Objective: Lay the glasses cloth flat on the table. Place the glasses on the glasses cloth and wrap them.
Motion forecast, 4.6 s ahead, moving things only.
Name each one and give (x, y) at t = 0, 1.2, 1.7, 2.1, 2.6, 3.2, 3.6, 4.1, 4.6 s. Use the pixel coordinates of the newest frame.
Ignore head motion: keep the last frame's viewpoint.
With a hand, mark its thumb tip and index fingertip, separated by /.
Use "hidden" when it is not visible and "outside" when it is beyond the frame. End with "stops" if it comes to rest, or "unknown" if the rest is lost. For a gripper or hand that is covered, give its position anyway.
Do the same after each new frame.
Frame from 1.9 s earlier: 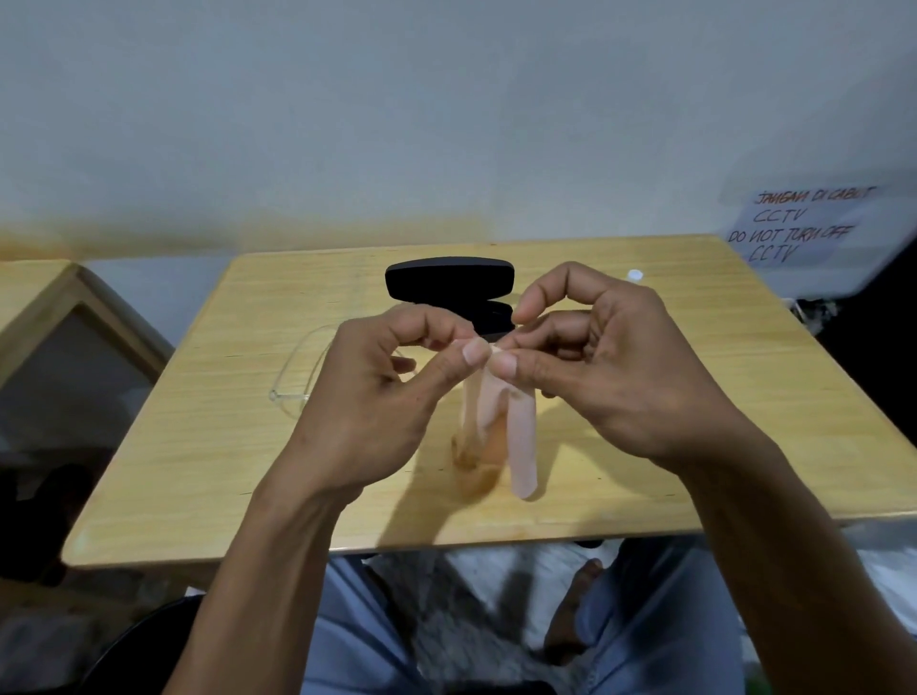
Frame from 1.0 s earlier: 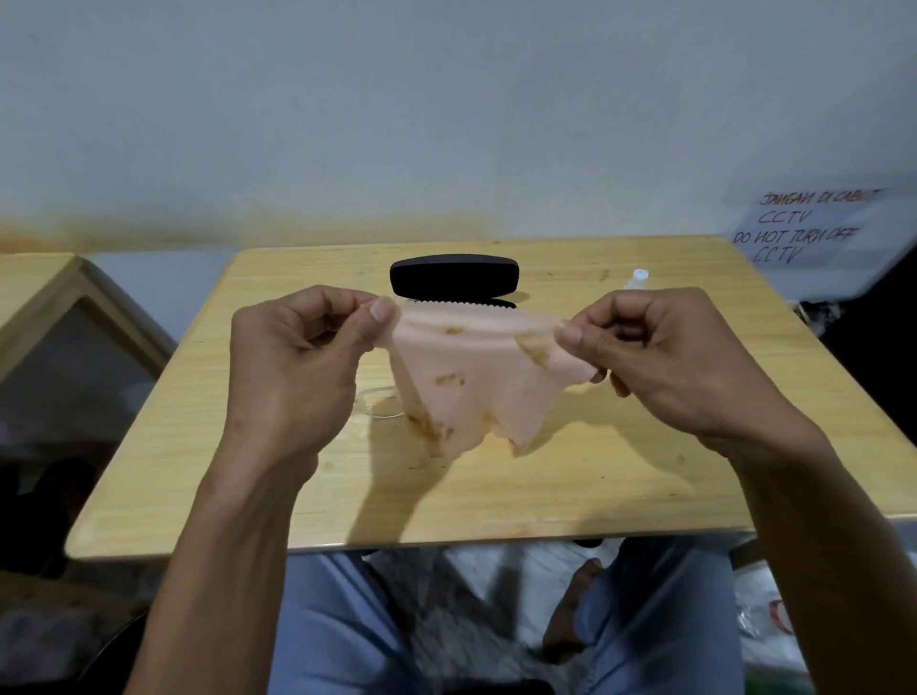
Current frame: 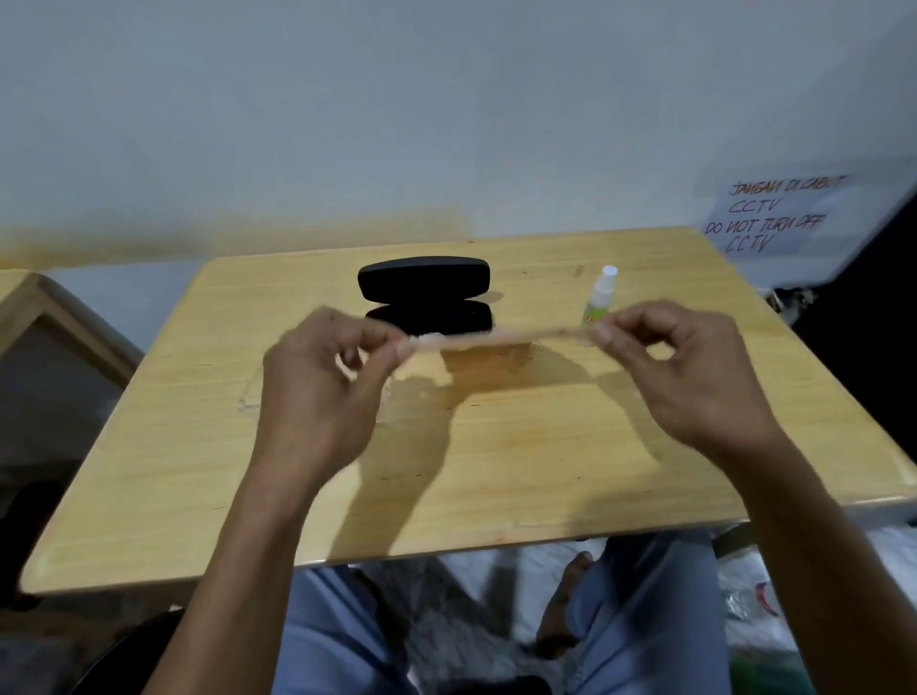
pink stained glasses cloth: (499, 341) (487, 426) (487, 426) (487, 426) (487, 426) (487, 426) (487, 426) (487, 426) (496, 422)
clear-framed glasses: (255, 394) (255, 394) (310, 415) (353, 424) (497, 426) (494, 418) stops
left hand: (405, 338)/(405, 344) (275, 368)/(260, 369) (248, 371)/(252, 388) (289, 390)/(286, 387) (432, 415)/(427, 412) (432, 413)/(428, 413) (423, 431)/(417, 408) (409, 362)/(405, 360) (423, 359)/(432, 359)
right hand: (598, 332)/(594, 332) (464, 385)/(466, 397) (368, 360)/(399, 392) (412, 389)/(418, 391) (558, 415)/(559, 410) (552, 407)/(556, 402) (557, 419)/(557, 389) (550, 351)/(548, 354) (531, 344)/(531, 343)

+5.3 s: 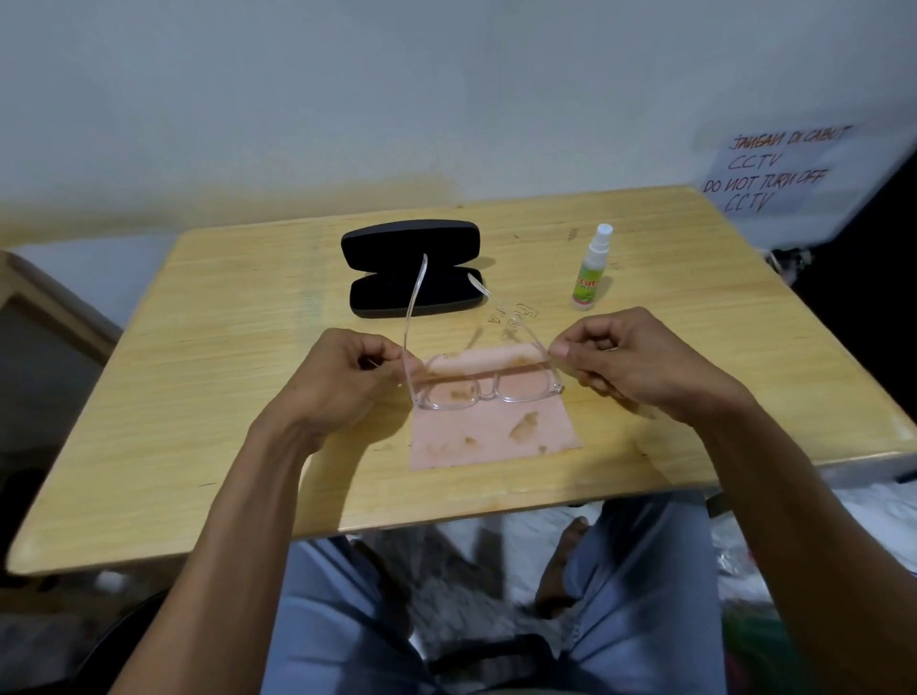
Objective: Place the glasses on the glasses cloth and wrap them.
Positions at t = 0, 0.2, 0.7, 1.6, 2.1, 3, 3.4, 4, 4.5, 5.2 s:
pink stained glasses cloth: (490, 406) (491, 411) (490, 411) (487, 390) (486, 383) stops
left hand: (415, 364)/(417, 379) (409, 370)/(418, 391) (377, 372)/(377, 386) (425, 407)/(421, 405) (405, 370)/(410, 391) (424, 386)/(407, 379) (421, 382)/(417, 384) (443, 386)/(439, 378) (443, 396)/(426, 359) (444, 393)/(452, 372)
right hand: (555, 351)/(554, 364) (556, 362)/(557, 380) (579, 373)/(586, 385) (551, 395)/(563, 392) (550, 360)/(557, 375) (550, 375)/(559, 360) (547, 370)/(543, 364) (543, 395)/(557, 382) (543, 383)/(545, 329) (544, 388)/(542, 373)

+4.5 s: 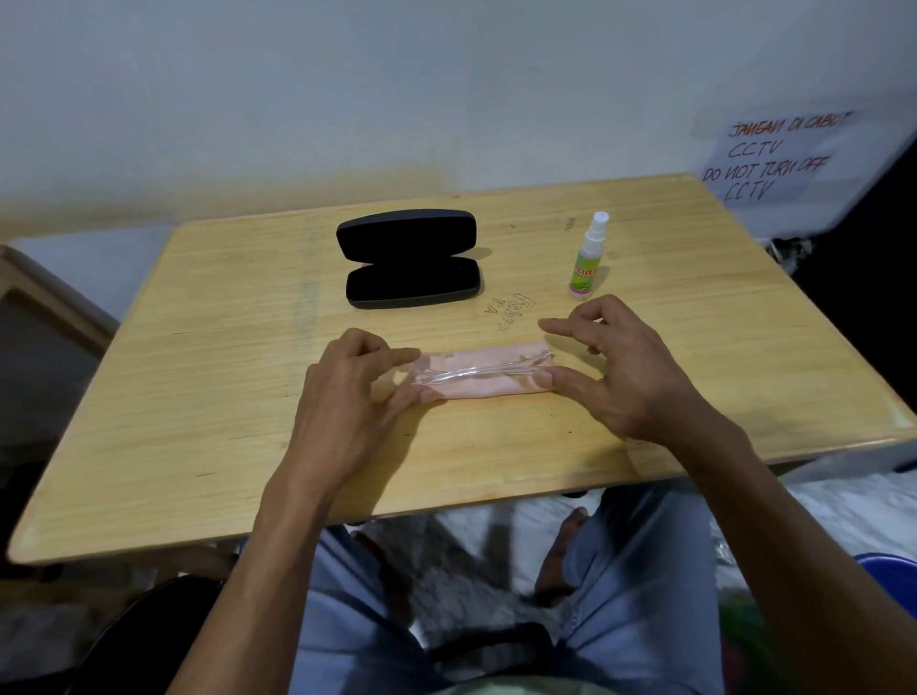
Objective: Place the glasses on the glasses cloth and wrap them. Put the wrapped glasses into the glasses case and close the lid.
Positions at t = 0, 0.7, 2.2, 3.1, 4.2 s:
pink stained glasses cloth: (484, 371) (482, 371) (413, 277) (413, 277) hidden
clear-framed glasses: (484, 371) (483, 374) (414, 281) (413, 278) hidden
black glasses case: (410, 258) (410, 258) (410, 258) (408, 256) (410, 278)
left hand: (439, 385)/(422, 349) (440, 383)/(448, 362) (365, 281)/(368, 274) (344, 204)/(342, 211) (365, 282)/(359, 260)
right hand: (539, 373)/(542, 318) (541, 377)/(539, 363) (464, 270)/(459, 263) (460, 196)/(464, 201) (461, 276)/(459, 260)

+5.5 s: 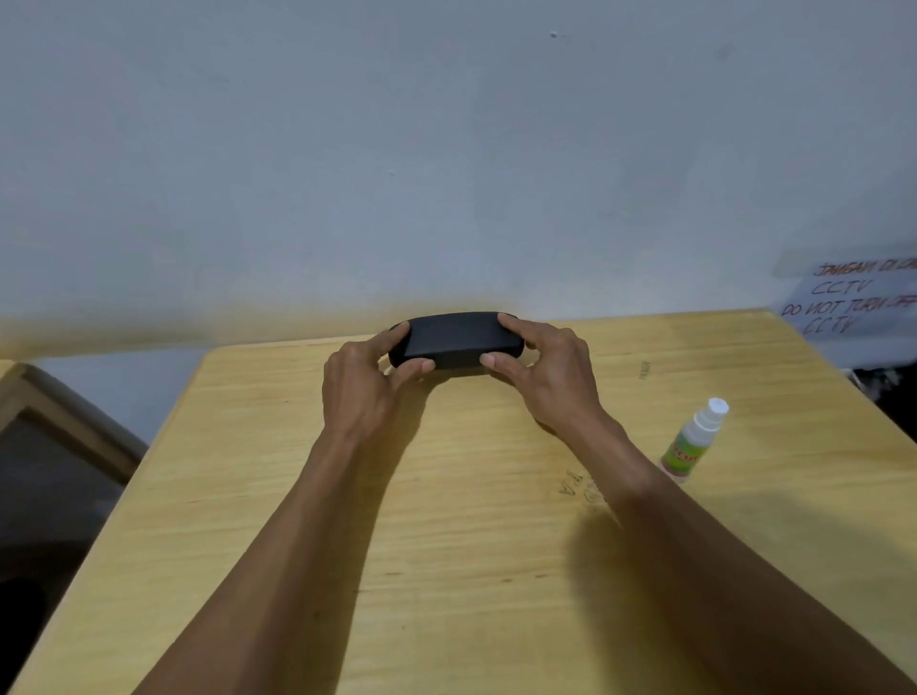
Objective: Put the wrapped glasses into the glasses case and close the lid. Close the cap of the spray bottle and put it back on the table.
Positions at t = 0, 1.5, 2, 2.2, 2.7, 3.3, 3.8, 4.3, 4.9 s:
small spray bottle with green label: (693, 440) (693, 440) (693, 440) (693, 435) (647, 431) (616, 477) (645, 527) (671, 516) (661, 517)
clear spray bottle cap: (772, 541) (772, 541) (772, 541) (772, 541) (727, 524) (806, 506) (762, 528) (744, 513) (720, 506)
left hand: (431, 358)/(401, 321) (484, 420)/(454, 372) (723, 482)/(661, 411) (736, 466)/(694, 419) (676, 454)/(654, 424) (642, 512)/(612, 476) (669, 571)/(655, 526) (684, 544)/(667, 510) (670, 536)/(656, 503)
right hand: (487, 353)/(506, 311) (565, 454)/(563, 415) (763, 532)/(768, 493) (746, 535)/(747, 527) (705, 524)/(711, 474) (780, 484)/(756, 465) (720, 498)/(710, 459) (691, 489)/(690, 456) (680, 484)/(679, 459)

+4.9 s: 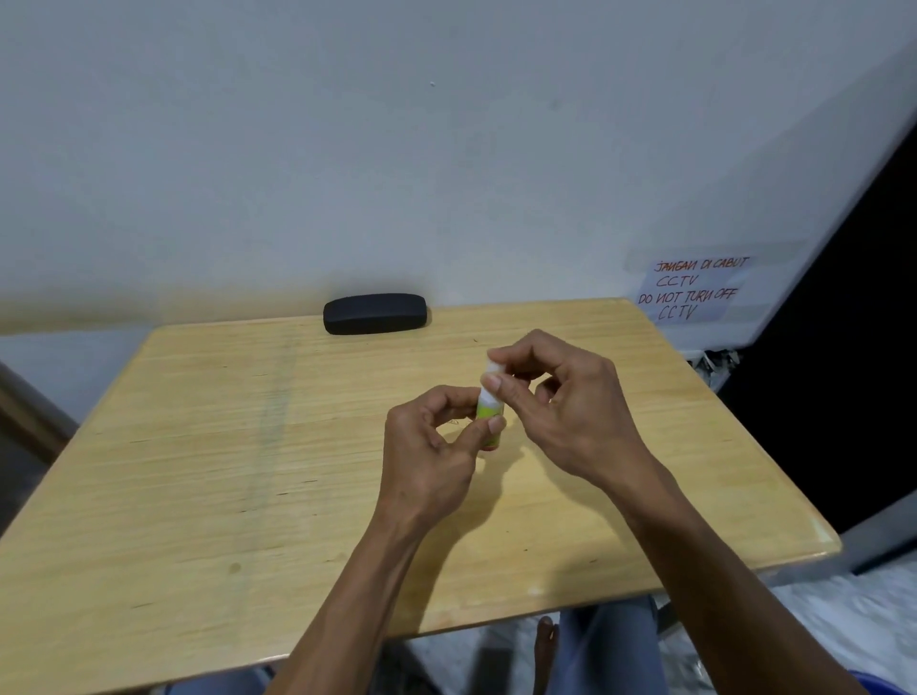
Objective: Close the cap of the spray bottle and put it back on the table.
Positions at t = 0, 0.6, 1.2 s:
small spray bottle with green label: (490, 407) (511, 343) (473, 289)
clear spray bottle cap: (494, 370) (524, 304) (476, 257)
left hand: (496, 421)/(488, 400) (420, 388)/(385, 358) (423, 392)/(387, 363)
right hand: (492, 376)/(493, 361) (511, 323)/(524, 298) (475, 269)/(477, 251)

